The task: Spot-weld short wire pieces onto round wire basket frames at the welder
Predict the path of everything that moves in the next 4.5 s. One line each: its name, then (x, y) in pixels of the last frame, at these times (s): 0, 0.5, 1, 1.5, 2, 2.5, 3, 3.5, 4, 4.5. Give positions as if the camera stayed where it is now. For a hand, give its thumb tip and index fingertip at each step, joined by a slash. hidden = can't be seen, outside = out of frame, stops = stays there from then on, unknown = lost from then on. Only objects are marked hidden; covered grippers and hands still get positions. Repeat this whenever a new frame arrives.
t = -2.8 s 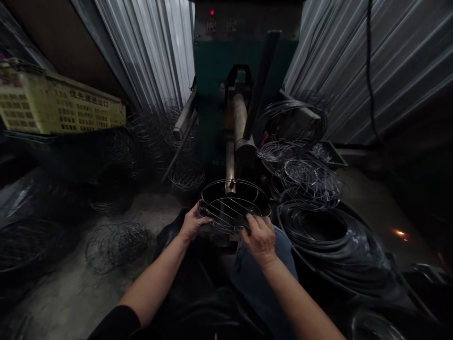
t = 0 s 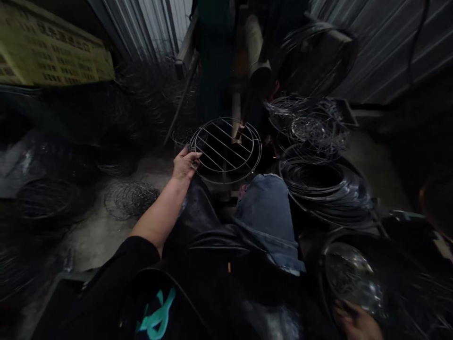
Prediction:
round wire basket frame: (226, 149) (225, 147) (229, 147) (223, 145) (221, 147) (226, 146) (233, 146) (228, 137) (238, 129) (239, 134)
steel bowl of short wire pieces: hidden hidden hidden (342, 219) (258, 201) (229, 219) (233, 213) stops
left hand: (203, 154)/(197, 147) (203, 154)/(196, 147) (207, 153)/(199, 146) (203, 150)/(192, 146) (200, 149)/(191, 145) (201, 151)/(194, 142) (204, 153)/(199, 143) (202, 125)/(197, 130) (215, 131)/(204, 122) (217, 138)/(205, 129)

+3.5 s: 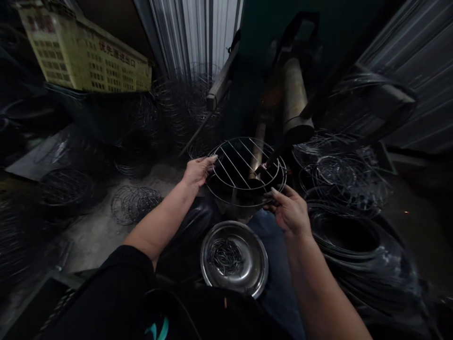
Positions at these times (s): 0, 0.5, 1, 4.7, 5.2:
round wire basket frame: (247, 172) (258, 165) (259, 170) hidden (264, 167)
left hand: (221, 155)/(214, 157) (233, 162)/(223, 149) (234, 169)/(223, 156) unknown
right hand: (272, 189)/(276, 186) (276, 192)/(278, 191) (225, 240)/(221, 240) (278, 228)/(276, 222) (281, 249)/(275, 246)

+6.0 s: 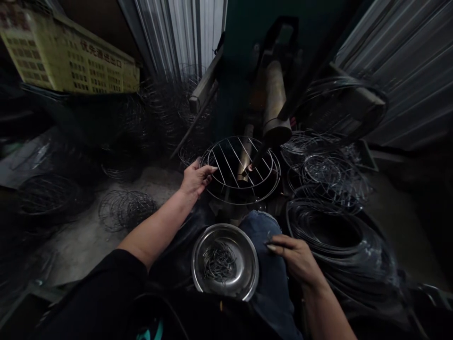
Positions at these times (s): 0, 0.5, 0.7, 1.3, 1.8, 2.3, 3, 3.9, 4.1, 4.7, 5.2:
round wire basket frame: (241, 170) (240, 164) (239, 165) (240, 165) (242, 165) (242, 166) (239, 159) (243, 156) stops
left hand: (217, 168)/(207, 157) (216, 164)/(205, 159) (217, 165)/(207, 159) (220, 164)/(210, 156) (219, 165)/(210, 156) (221, 164)/(211, 156) (221, 158)/(209, 149) (223, 153)/(213, 142) (223, 152)/(212, 141) (224, 152)/(210, 144) (221, 148)/(216, 144)
right hand: (266, 245)/(267, 243) (235, 223)/(236, 222) (228, 267)/(225, 273) (235, 221)/(236, 217) (219, 262)/(224, 267) (247, 198)/(248, 196) (244, 183)/(245, 183) (247, 182)/(249, 184) (248, 181)/(247, 183) (248, 176)/(247, 179) (265, 248)/(260, 241)

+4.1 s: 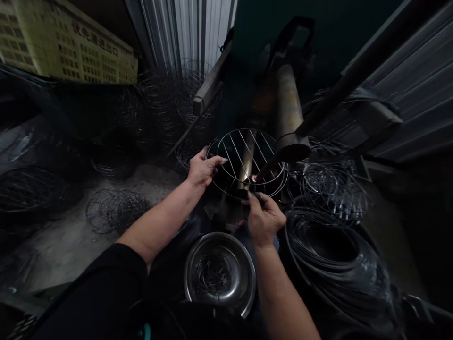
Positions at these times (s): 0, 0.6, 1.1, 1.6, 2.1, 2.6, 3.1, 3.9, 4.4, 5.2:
right hand: (251, 193)/(250, 194) (252, 188)/(250, 189) (265, 265)/(260, 256) (249, 197)/(244, 197) (249, 197)/(250, 196) (252, 192)/(253, 192) (252, 190)/(252, 191) (255, 193)/(256, 190) (215, 274)/(208, 275) (282, 264)/(274, 264)

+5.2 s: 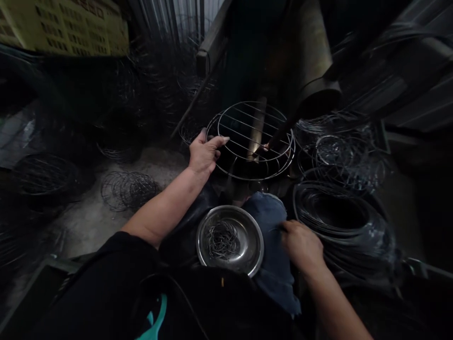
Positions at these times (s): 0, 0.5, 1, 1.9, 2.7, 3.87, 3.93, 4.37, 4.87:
round wire basket frame: (251, 141) (255, 143) (254, 134) (256, 138) (260, 135) hidden hidden (250, 137) (254, 142)
left hand: (229, 138)/(215, 125) (232, 140)/(219, 129) (235, 133)/(219, 121) (236, 138)/(221, 129) (240, 132)/(226, 126) unknown
right hand: (289, 231)/(281, 231) (283, 210)/(274, 206) (258, 162)/(254, 161) (259, 165)/(260, 165) (261, 160)/(262, 163) (238, 198)/(236, 194) (228, 214)/(225, 212) (229, 231)/(221, 229) (268, 205)/(268, 201)

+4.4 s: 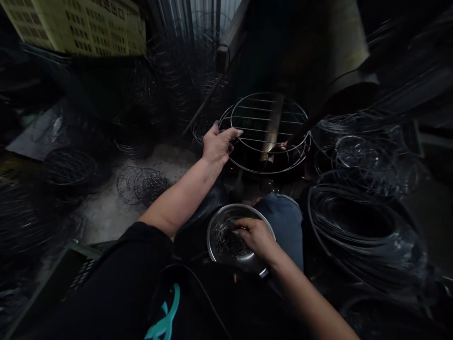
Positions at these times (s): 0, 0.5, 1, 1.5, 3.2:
left hand: (242, 131)/(227, 118) (250, 137)/(235, 128) (250, 135)/(235, 127) (247, 129)/(233, 123) (235, 128)/(224, 122)
right hand: (240, 228)/(232, 226) (282, 205)/(282, 200) (281, 163)/(275, 162) unknown

